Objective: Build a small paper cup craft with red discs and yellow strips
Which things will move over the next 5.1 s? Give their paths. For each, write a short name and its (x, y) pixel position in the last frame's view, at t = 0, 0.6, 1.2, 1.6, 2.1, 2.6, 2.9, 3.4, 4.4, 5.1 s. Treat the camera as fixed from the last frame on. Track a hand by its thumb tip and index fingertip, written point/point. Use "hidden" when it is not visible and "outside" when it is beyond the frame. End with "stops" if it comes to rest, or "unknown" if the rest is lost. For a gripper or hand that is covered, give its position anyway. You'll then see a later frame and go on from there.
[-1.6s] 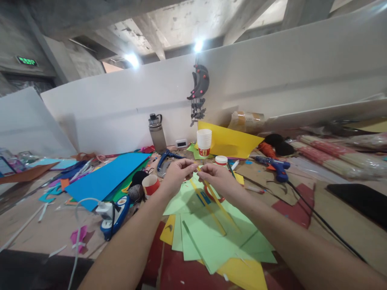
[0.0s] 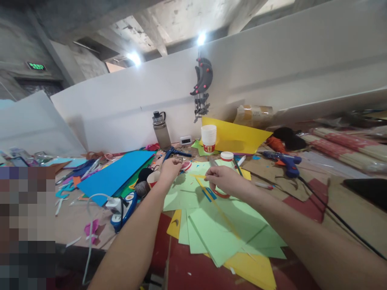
long yellow paper strip: (209, 178) (213, 203) stops
small red and white paper cup craft: (186, 165) (186, 160) (184, 154) (178, 153) (172, 151) (173, 152) (173, 152) (172, 152) (171, 150) (200, 161)
scissors with red and yellow handles: (220, 188) (219, 179) (218, 169) (214, 161) (207, 172) (204, 175) (203, 175) (201, 176) (202, 172) (220, 155)
left hand: (185, 165)/(184, 165) (183, 157)/(183, 159) (181, 153)/(182, 153) (175, 151)/(175, 151) (169, 148)/(170, 147) (171, 148)/(174, 149) (171, 148)/(174, 149) (171, 149)/(174, 150) (170, 147)/(172, 148) (198, 156)/(201, 159)
right hand: (206, 178)/(207, 183) (216, 175)/(218, 179) (220, 174)/(217, 161) (210, 168)/(207, 157) (204, 177)/(202, 174) (202, 179)/(198, 175) (200, 180)/(196, 176) (201, 179)/(196, 178) (200, 176)/(197, 174) (204, 164)/(211, 151)

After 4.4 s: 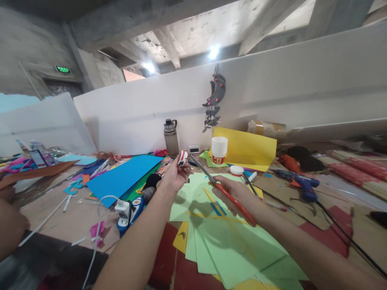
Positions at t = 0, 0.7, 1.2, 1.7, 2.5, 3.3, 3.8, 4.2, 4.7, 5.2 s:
small red and white paper cup craft: (183, 158) (212, 173) (212, 175) (209, 173) (184, 157) stops
scissors with red and yellow handles: (218, 185) (234, 171) (230, 171) (230, 172) (217, 189) stops
left hand: (181, 155)/(184, 156) (212, 167)/(213, 170) (212, 169)/(215, 171) (210, 167)/(212, 168) (182, 153)/(184, 154) stops
right hand: (212, 188)/(208, 186) (218, 176)/(224, 164) (218, 178)/(220, 166) (220, 176)/(221, 164) (210, 190)/(207, 189) (211, 190)/(206, 189) (209, 194)/(209, 193) (209, 192)/(207, 192) (209, 191)/(206, 192) (211, 192)/(210, 193)

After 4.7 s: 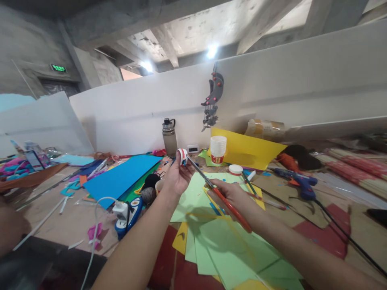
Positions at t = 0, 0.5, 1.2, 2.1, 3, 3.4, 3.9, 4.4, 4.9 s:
small red and white paper cup craft: (182, 157) (180, 156) (209, 177) (205, 176) (196, 168) (183, 163) (187, 163) (193, 162) (197, 166)
scissors with red and yellow handles: (215, 189) (215, 188) (231, 169) (236, 169) (226, 176) (222, 184) (227, 176) (225, 179) (224, 187)
left hand: (180, 152)/(184, 153) (180, 152)/(182, 153) (215, 177)/(213, 173) (200, 171)/(204, 166) (191, 159)/(196, 162) (180, 155)/(184, 155) (185, 157)/(186, 158) (189, 160)/(192, 160) (193, 163)/(192, 163)
right hand: (208, 191)/(205, 192) (210, 192)/(209, 193) (217, 178)/(222, 161) (223, 176)/(225, 160) (218, 178)/(213, 171) (214, 185)/(219, 192) (216, 177)/(217, 179) (215, 178)/(218, 182) (222, 188)/(226, 187)

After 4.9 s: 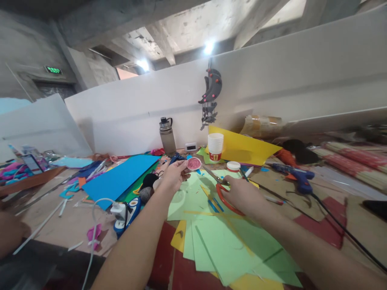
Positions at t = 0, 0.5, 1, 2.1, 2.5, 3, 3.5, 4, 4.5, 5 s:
small red and white paper cup craft: (194, 164) (195, 168) (192, 161) (184, 151) (184, 151) (182, 152) stops
scissors with red and yellow handles: (221, 184) (225, 185) hidden (214, 185) (216, 184) (215, 187) (213, 187) (211, 187) stops
left hand: (189, 161)/(189, 162) (191, 163)/(190, 165) (186, 159)/(189, 161) (177, 152)/(184, 153) (178, 152)/(183, 154) (182, 155)/(182, 154) (178, 154)/(181, 155) stops
right hand: (220, 186)/(224, 184) (229, 189)/(230, 186) unknown

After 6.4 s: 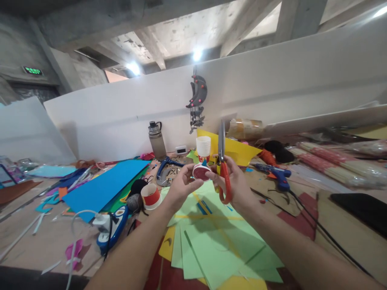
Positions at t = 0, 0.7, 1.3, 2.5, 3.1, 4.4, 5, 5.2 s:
small red and white paper cup craft: (201, 172) (198, 180) (170, 161) (169, 163) (169, 164) (173, 163) (170, 159) (170, 160)
scissors with red and yellow handles: (223, 165) (214, 169) (202, 189) (200, 190) (199, 190) (210, 176) (202, 187) (202, 188)
left hand: (203, 180)/(201, 168) (196, 171)/(197, 173) (165, 157)/(170, 159) (168, 159)/(170, 161) (167, 159)/(169, 161) (171, 161)/(170, 159) (167, 158)/(169, 158) (167, 159)/(169, 158)
right hand: (208, 172)/(214, 157) (205, 172)/(207, 161) (195, 193)/(195, 193) (191, 192)/(195, 199) (190, 194)/(195, 199) (201, 177)/(202, 181) (193, 189)/(201, 195) (194, 192)/(203, 198)

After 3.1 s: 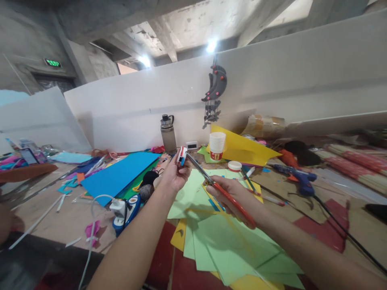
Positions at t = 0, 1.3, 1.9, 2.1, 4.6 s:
scissors with red and yellow handles: (215, 184) (227, 171) (218, 181) (217, 182) (220, 185)
right hand: (206, 187)/(209, 193) (217, 171)/(216, 176) (209, 182)/(215, 190) (209, 186)/(218, 193) (210, 188)/(213, 188)

